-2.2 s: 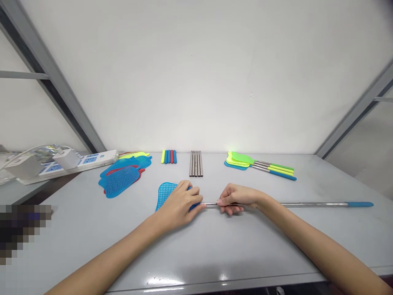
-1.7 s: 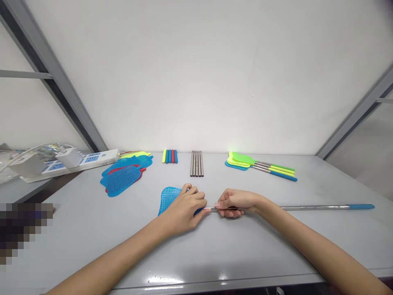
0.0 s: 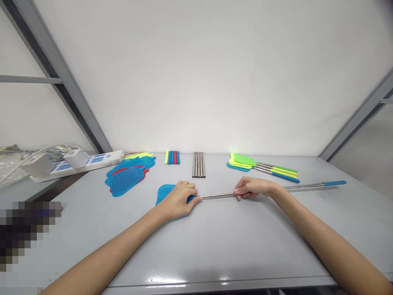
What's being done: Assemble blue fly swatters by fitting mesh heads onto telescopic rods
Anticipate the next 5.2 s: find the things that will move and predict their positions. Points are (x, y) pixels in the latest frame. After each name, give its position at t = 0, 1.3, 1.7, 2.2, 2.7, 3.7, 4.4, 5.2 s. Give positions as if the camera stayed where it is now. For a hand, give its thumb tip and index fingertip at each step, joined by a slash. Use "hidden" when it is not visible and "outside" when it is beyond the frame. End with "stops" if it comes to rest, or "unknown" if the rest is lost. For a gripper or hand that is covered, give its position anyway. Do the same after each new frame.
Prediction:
blue fly swatter with telescopic rod: (223, 195) (221, 201) (220, 202) (220, 207) (219, 205) (221, 194) (222, 198) (224, 198)
left hand: (202, 198)/(194, 202) (201, 201)/(193, 209) (201, 203)/(194, 210) (204, 207)/(199, 214) (207, 206)/(200, 211) (178, 166)/(179, 169) (185, 174)/(182, 177) (188, 175)/(186, 180)
right hand: (235, 193)/(242, 201) (230, 200)/(238, 208) (228, 202)/(236, 210) (225, 205)/(233, 215) (223, 202)/(228, 214) (227, 197)/(228, 205) (226, 199)/(233, 207) (228, 200)/(235, 207)

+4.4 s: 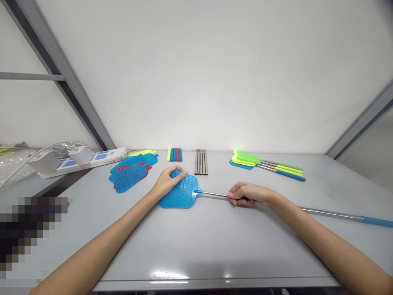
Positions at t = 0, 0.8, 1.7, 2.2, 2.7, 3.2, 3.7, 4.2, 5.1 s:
left hand: (187, 171)/(184, 174) (190, 173)/(189, 178) (193, 174)/(191, 180) (192, 171)/(187, 180) (177, 162)/(173, 169) (176, 163)/(171, 172) (179, 165)/(173, 173) (180, 166)/(173, 175) (184, 169)/(178, 178)
right hand: (229, 197)/(237, 205) (231, 198)/(238, 205) (229, 197)/(232, 208) (227, 196)/(228, 207) (236, 189)/(240, 201) (236, 190)/(244, 198) (237, 189)/(245, 199) (237, 190)/(241, 200) (232, 193)/(234, 204)

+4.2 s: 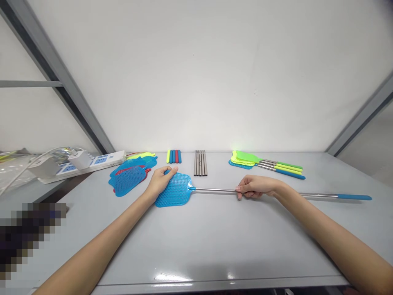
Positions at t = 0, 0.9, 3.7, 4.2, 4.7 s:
right hand: (236, 190)/(241, 200) (232, 193)/(234, 205) (230, 192)/(232, 203) stops

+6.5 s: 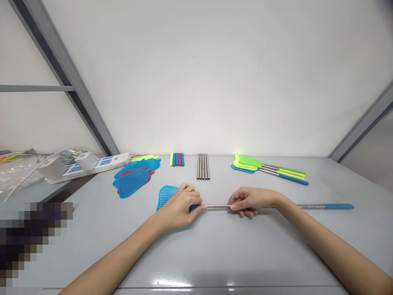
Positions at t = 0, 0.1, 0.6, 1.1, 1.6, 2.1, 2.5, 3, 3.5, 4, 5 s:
blue fly swatter with telescopic rod: (223, 206) (224, 204) (226, 205) (225, 209) (224, 212) (224, 207) (223, 209) (222, 200) (220, 197) (219, 200) (218, 210)
left hand: (206, 208)/(198, 213) (203, 206)/(195, 211) (203, 215)/(192, 223) (202, 217)/(191, 224) (202, 217)/(191, 224) (202, 208)/(195, 216) (203, 209)/(197, 218) (200, 202)/(194, 209) (192, 200)/(187, 209) (188, 203)/(189, 209) (191, 210)/(194, 214)
right hand: (234, 210)/(233, 216) (238, 209)/(240, 212) (239, 202)/(247, 209) (235, 206)/(248, 216) (233, 209)/(246, 219) (232, 206)/(242, 219) (231, 206)/(238, 222) (242, 204)/(248, 205) (243, 196)/(252, 204) (241, 198)/(253, 208) (228, 208)/(243, 219)

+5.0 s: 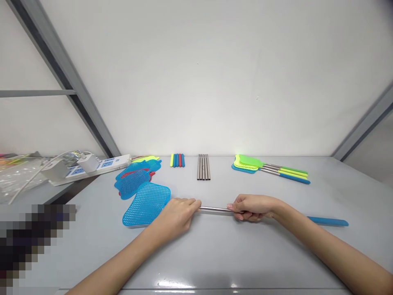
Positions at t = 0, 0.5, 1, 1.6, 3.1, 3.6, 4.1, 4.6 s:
blue fly swatter with telescopic rod: (218, 210) (218, 212) (217, 210) (218, 207) (221, 222) (219, 224) (218, 223) (222, 216)
left hand: (191, 210)/(194, 215) (203, 214)/(199, 218) (207, 209)/(203, 210) (205, 205)/(205, 203) (209, 224)/(203, 232) (211, 227)/(205, 235) (214, 226)/(205, 234) (213, 219)/(209, 223)
right hand: (228, 208)/(243, 219) (228, 209)/(242, 221) (226, 206)/(237, 225) (227, 207)/(229, 219) (224, 223)/(236, 235) (221, 226)/(233, 237) (220, 225)/(229, 238) (229, 221)/(236, 225)

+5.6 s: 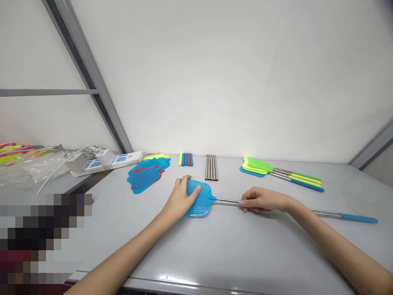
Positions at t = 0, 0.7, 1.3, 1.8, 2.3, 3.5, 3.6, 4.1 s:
blue fly swatter with telescopic rod: (236, 202) (238, 207) (237, 208) (236, 210) (234, 208) (235, 204) (235, 206) (235, 209)
left hand: (199, 186)/(193, 178) (205, 195)/(199, 188) (205, 196)/(200, 186) (207, 197)/(201, 186) (204, 190)/(201, 185) (197, 183)/(194, 179) (198, 185)/(193, 180) (200, 186)/(194, 179)
right hand: (242, 205)/(249, 214) (241, 208)/(251, 219) (239, 210)/(249, 220) (238, 211)/(248, 222) (235, 209)/(242, 223) (242, 209)/(248, 218) (241, 210)/(249, 221) (240, 211)/(251, 222)

